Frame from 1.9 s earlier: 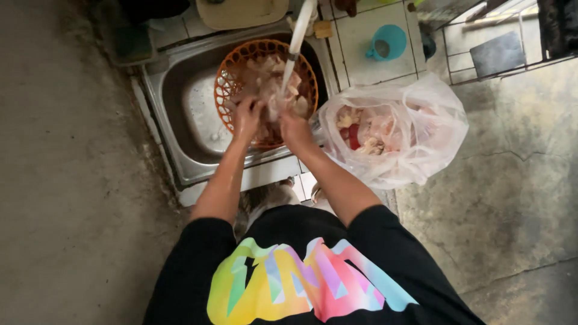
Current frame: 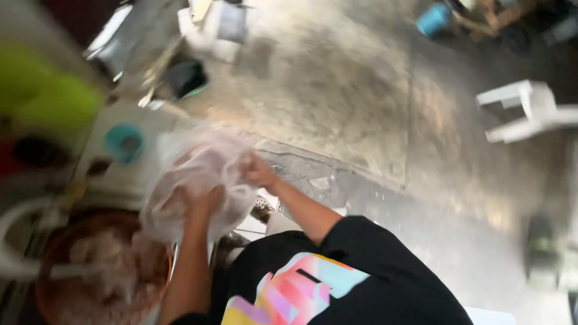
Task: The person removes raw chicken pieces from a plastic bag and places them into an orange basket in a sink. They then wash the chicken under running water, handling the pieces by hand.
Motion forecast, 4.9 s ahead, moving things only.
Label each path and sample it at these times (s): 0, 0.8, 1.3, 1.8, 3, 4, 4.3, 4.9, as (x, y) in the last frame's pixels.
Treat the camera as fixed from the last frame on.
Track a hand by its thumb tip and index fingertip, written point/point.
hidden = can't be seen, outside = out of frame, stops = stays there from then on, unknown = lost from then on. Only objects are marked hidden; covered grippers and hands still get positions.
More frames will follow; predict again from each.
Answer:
translucent white plastic bag: (201, 181) (186, 171) (202, 163) (199, 171) (192, 173) (201, 166) (204, 168) (199, 165)
raw chicken piece: hidden hidden (157, 225) (133, 250) (124, 263) stops
raw chicken leg quarter: hidden hidden hidden hidden hidden (196, 169) (199, 167) (160, 195)
left hand: (229, 182)/(193, 176) (200, 151)/(196, 146) (144, 231)/(136, 230) (120, 234)/(100, 248) (190, 158)/(180, 163) (195, 181)/(182, 176) (203, 173)/(191, 170) (169, 209)/(165, 201)
right hand: (262, 207)/(249, 195) (213, 167)/(211, 166) (234, 160)/(228, 145) (237, 159)/(234, 144) (230, 169)/(227, 151) (235, 160)/(236, 142) (230, 166)/(235, 143) (228, 163)/(231, 140)

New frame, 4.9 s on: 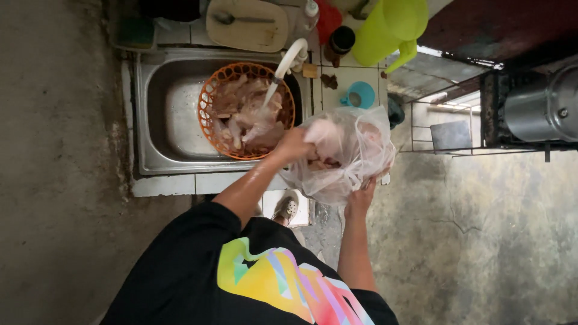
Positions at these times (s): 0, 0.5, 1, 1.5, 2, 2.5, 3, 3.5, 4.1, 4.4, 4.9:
translucent white plastic bag: (343, 153) (339, 153) (337, 154) (337, 151) (337, 152) (341, 154) (337, 149) (338, 147) (340, 149) (334, 150) (316, 150)
raw chicken leg quarter: (325, 137) (258, 117) (252, 114) (237, 126) (237, 126) (237, 126) (237, 126) (237, 126) (237, 126) hidden hidden
raw chicken leg quarter: hidden hidden hidden hidden (323, 166) (305, 146) (250, 93) stops
raw chicken piece: hidden hidden hidden hidden hidden hidden hidden hidden (292, 133) (255, 119) (266, 95)
left hand: (314, 148)/(314, 142) (245, 117)/(237, 109) (260, 108)/(257, 95) (307, 157)/(308, 143) (325, 175)/(319, 171) (300, 148)/(302, 139) (281, 127)/(277, 109) (311, 152)/(320, 145) (289, 130)/(294, 118) (257, 110)/(260, 99) (284, 139)/(284, 126)
right hand: (356, 178)/(375, 171) (358, 179)/(375, 174) (353, 179)/(374, 173) (357, 178)/(371, 171) (356, 175)/(370, 171) (359, 179)/(373, 174) (356, 179)/(374, 173) (356, 177)/(371, 172) (354, 177)/(371, 171) (356, 178)/(373, 172) (345, 181)/(348, 177)

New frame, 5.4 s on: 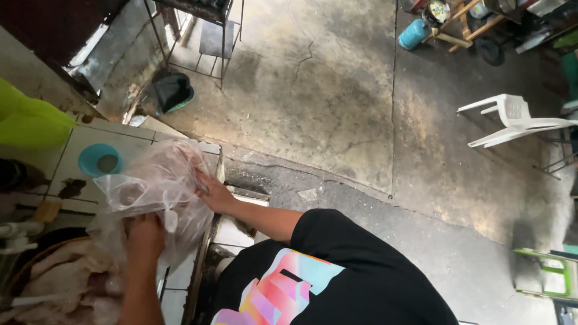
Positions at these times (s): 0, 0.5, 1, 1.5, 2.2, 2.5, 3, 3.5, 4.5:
translucent white plastic bag: (158, 199) (163, 199) (164, 195) (153, 205) (158, 201) (169, 196) (166, 199) (157, 208) (161, 213)
raw chicken piece: hidden hidden (126, 206) (26, 323) outside outside stops
left hand: (164, 218)/(160, 215) (166, 203)/(165, 202) (151, 196)/(154, 197) (92, 289)/(74, 292) (64, 320)/outside (78, 285)/(63, 281) (198, 191)/(194, 189) (193, 185)/(189, 185) (184, 185)/(182, 191)
right hand: (195, 192)/(194, 170) (204, 198)/(198, 183) (203, 197)/(201, 179) (176, 206)/(182, 188) (189, 201)/(192, 184) (197, 199)/(200, 180) (204, 190)/(208, 184) (207, 194)/(198, 189) (193, 188)/(184, 181)

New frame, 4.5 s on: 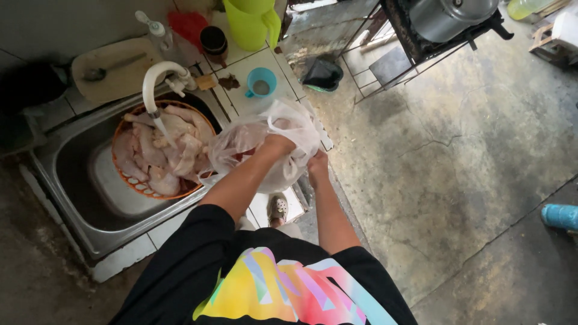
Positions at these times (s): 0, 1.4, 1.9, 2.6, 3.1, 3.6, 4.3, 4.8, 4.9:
translucent white plastic bag: (266, 146) (279, 126) (276, 119) (283, 128) (279, 132) (266, 125) (276, 126) (274, 132) (270, 133)
raw chicken piece: hidden (288, 120) (281, 119) (235, 125) (155, 143) (152, 142) (141, 149) stops
left hand: (297, 145)/(290, 147) (304, 134)/(303, 132) (264, 133)/(264, 123) (230, 124)/(235, 121) (149, 141)/(139, 141) (177, 144)/(133, 134) (195, 149)/(184, 132) (240, 164)/(242, 156) (236, 166)/(236, 165)
right hand: (302, 152)/(302, 142) (362, 75)/(356, 73) (292, 116)/(317, 99) (301, 136)/(295, 119) (302, 142)/(304, 133) (253, 153)/(248, 152) (262, 159)/(254, 138) (278, 151)/(273, 143) (278, 143)/(276, 137)

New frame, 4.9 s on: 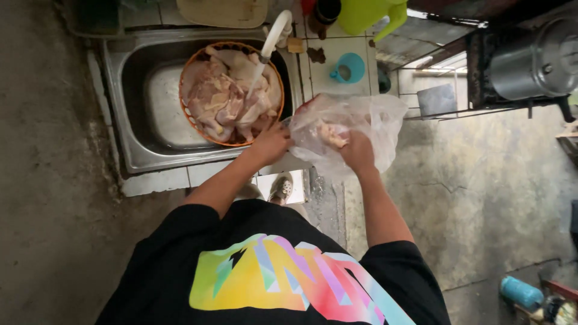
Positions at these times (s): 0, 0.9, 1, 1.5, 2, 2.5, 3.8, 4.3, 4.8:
translucent white plastic bag: (346, 132) (350, 126) (350, 126) (346, 124) (347, 138) (360, 133) (353, 122) stops
raw chicken piece: (332, 135) (332, 135) (332, 135) (338, 135) (342, 135) (334, 120) (241, 100) (237, 106) (238, 110)
left hand: (292, 147)/(292, 146) (233, 106)/(230, 96) (245, 94)/(231, 69) (268, 105)/(263, 92) (251, 111)/(253, 100) (297, 138)/(301, 120) (229, 62)/(246, 77) (241, 81)/(234, 73) (223, 103)/(225, 81)
right hand: (343, 143)/(342, 136) (249, 89)/(258, 77) (247, 89)/(252, 80) (323, 131)/(319, 130) (324, 127)/(317, 125) (331, 115)/(335, 94) (248, 94)/(242, 77) (251, 101)/(245, 84) (278, 130)/(284, 114)

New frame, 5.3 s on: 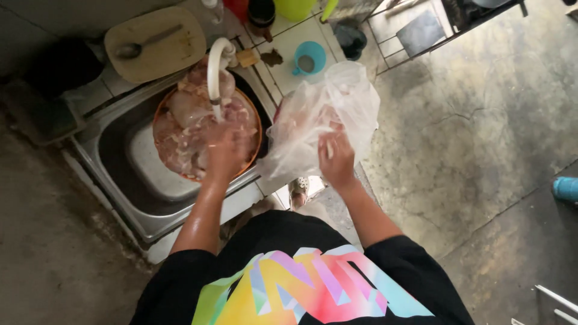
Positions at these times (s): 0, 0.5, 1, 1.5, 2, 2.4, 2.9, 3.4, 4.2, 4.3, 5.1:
translucent white plastic bag: (321, 122) (328, 118) (325, 118) (339, 114) (339, 114) (339, 114) (339, 114) (336, 114) (326, 116) (326, 114) (336, 118)
left hand: (247, 128)/(240, 133) (307, 131)/(316, 117) (292, 122)/(293, 119) (219, 146)/(199, 128) (204, 156)/(181, 138) (195, 166)/(181, 165) (223, 152)/(198, 136) (211, 158)/(190, 143) (320, 99)/(318, 105) (315, 103)/(313, 100) (317, 107)/(302, 88)
right hand: (316, 142)/(318, 146) (342, 126)/(342, 132) (320, 124)/(316, 123) (211, 89)/(215, 71) (211, 109)/(207, 90) (240, 146)/(219, 137) (225, 141)/(215, 125) (262, 131)/(257, 123) (321, 107)/(322, 100) (320, 105)/(324, 98) (343, 106)/(330, 83)

